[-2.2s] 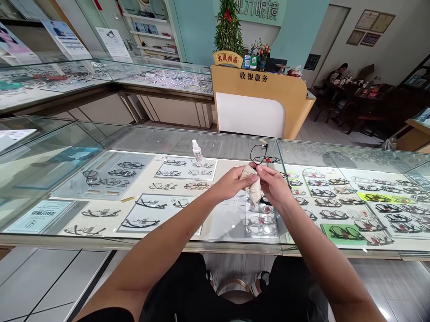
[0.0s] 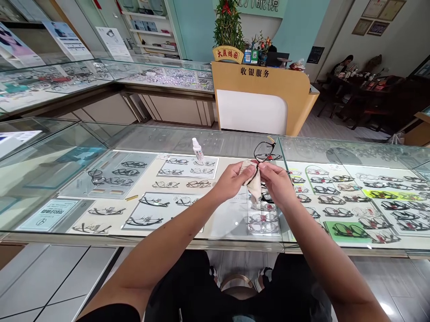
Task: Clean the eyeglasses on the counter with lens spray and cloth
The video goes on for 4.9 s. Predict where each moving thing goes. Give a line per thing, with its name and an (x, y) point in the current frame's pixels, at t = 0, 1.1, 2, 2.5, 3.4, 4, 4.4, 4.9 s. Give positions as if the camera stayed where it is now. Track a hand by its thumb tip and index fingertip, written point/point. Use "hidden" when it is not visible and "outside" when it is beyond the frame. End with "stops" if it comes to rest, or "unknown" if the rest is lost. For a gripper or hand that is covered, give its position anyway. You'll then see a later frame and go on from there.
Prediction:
black eyeglasses with yellow tag: (259, 161) (256, 163) (261, 161) (247, 176) (247, 177) (251, 170) (263, 159) (270, 155)
cream cleaning cloth: (253, 181) (248, 178) (240, 152) (244, 157) (253, 167) (240, 156) (233, 157) (227, 158)
left hand: (257, 165)/(249, 177) (254, 160)/(242, 176) (237, 150)/(239, 158) unknown
right hand: (259, 165)/(257, 172) (261, 167)/(254, 162) (265, 163)/(266, 163) (248, 177)/(254, 177) (248, 179)/(252, 180) (254, 170)/(252, 172) (266, 160)/(264, 160) (273, 157)/(273, 157)

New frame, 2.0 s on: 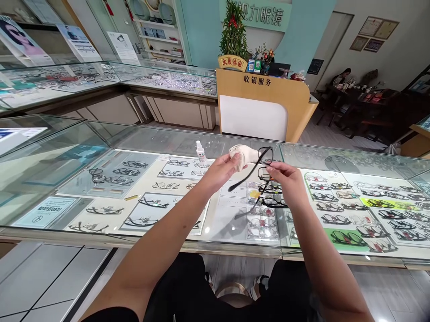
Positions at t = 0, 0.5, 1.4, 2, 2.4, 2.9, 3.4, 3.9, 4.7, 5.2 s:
black eyeglasses with yellow tag: (263, 165) (249, 179) (249, 180) (253, 174) (265, 164) (272, 159) (281, 157) (272, 159) (266, 157) (265, 164)
cream cleaning cloth: (243, 156) (247, 161) (254, 170) (242, 159) (235, 160) (229, 161) stops
right hand: (267, 167)/(267, 167) (250, 180)/(256, 181) (250, 182)/(253, 183) (256, 173)/(254, 175) (268, 164)/(266, 165) (274, 161)/(274, 161) (282, 158)/(282, 157) (274, 159)/(277, 164) (279, 159)/(281, 164) (294, 156)/(282, 153)

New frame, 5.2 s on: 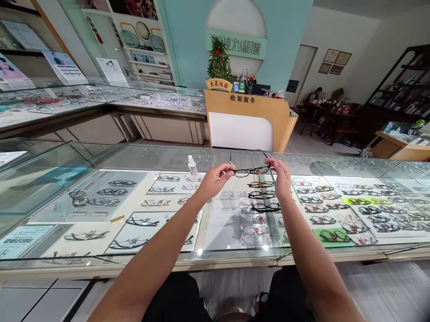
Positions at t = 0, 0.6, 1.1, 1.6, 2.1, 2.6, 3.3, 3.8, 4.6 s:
black eyeglasses with yellow tag: (251, 171) (306, 68) hidden hidden hidden hidden (334, 81) (247, 159) (243, 172)

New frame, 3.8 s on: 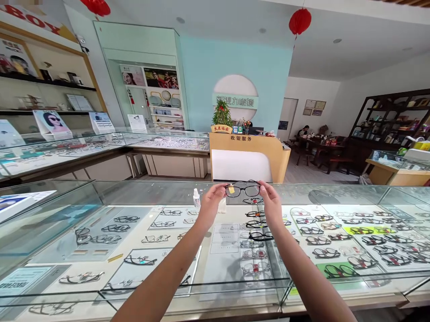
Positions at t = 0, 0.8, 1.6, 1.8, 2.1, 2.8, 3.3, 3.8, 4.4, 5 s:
black eyeglasses with yellow tag: (243, 190) (241, 202) (242, 216) (242, 207) (240, 207) (256, 202) (256, 207) stops
black eyeglasses with red tag: (253, 201) (253, 201) (253, 201) (253, 201) (253, 201) (253, 201) (260, 200) (256, 200) (252, 190) (238, 206)
left hand: (224, 188)/(227, 186) (229, 198)/(230, 198) (233, 202)/(234, 201) (234, 203)/(232, 205) (239, 208)/(237, 209) (252, 203)/(253, 203) (256, 206)/(257, 206) (255, 202)/(255, 199) (254, 190)/(250, 191) (238, 206)/(235, 209)
right hand: (261, 186)/(258, 182) (254, 196)/(249, 198) (243, 211)/(243, 214) (244, 205)/(244, 209) (240, 207)/(241, 210) (268, 192)/(269, 189) (273, 187)/(274, 188) (272, 193)/(275, 189) (268, 195)/(271, 191) (242, 208)/(243, 208)

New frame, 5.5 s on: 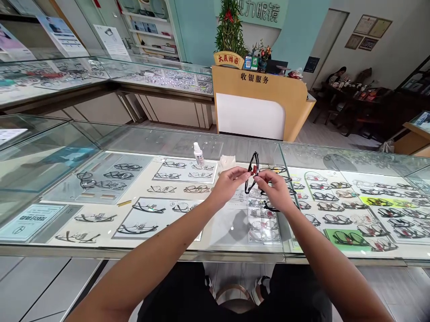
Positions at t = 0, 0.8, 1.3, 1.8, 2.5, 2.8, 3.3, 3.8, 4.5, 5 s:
black eyeglasses with red tag: (252, 173) (252, 171) (248, 169) (249, 171) (255, 175) (253, 173) (242, 164) (233, 158) (255, 168) (263, 166)
left hand: (253, 174)/(250, 175) (253, 173)/(250, 173) (249, 170)/(247, 173) (250, 172)/(247, 177) (257, 179)/(254, 181) (255, 177)/(253, 178) (246, 166)/(244, 166) (236, 159)/(235, 160) (257, 177)/(259, 177) (222, 155)/(218, 146)
right hand: (255, 177)/(256, 183) (258, 175)/(258, 181) (269, 167)/(266, 171) (280, 163)/(281, 159) (259, 177)/(262, 170) (261, 178)/(265, 168) (264, 175)/(268, 174) (262, 173)/(267, 174) (250, 182)/(249, 171) (256, 179)/(253, 171)

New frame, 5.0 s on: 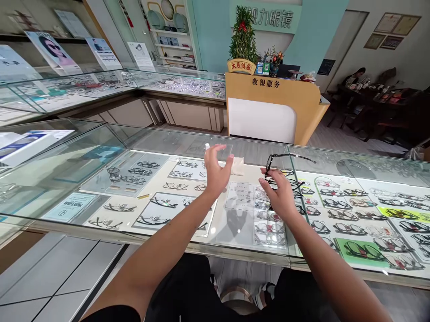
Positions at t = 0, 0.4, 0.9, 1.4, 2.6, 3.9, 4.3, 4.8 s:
small white spray bottle: (208, 149) (207, 153) (219, 154) (240, 170) (249, 174) (208, 155) stops
left hand: (231, 155)/(227, 147) (216, 155)/(210, 151) (222, 146)/(223, 154) (240, 156)/(247, 177) (253, 168)/(250, 180) (216, 160)/(209, 151) (236, 161)/(229, 162) (236, 168)/(228, 172)
right hand: (261, 179)/(259, 172) (266, 177)/(262, 174) (275, 175)/(266, 173) (273, 176)/(259, 177) (275, 171)/(261, 172) (280, 169)/(266, 170) stops

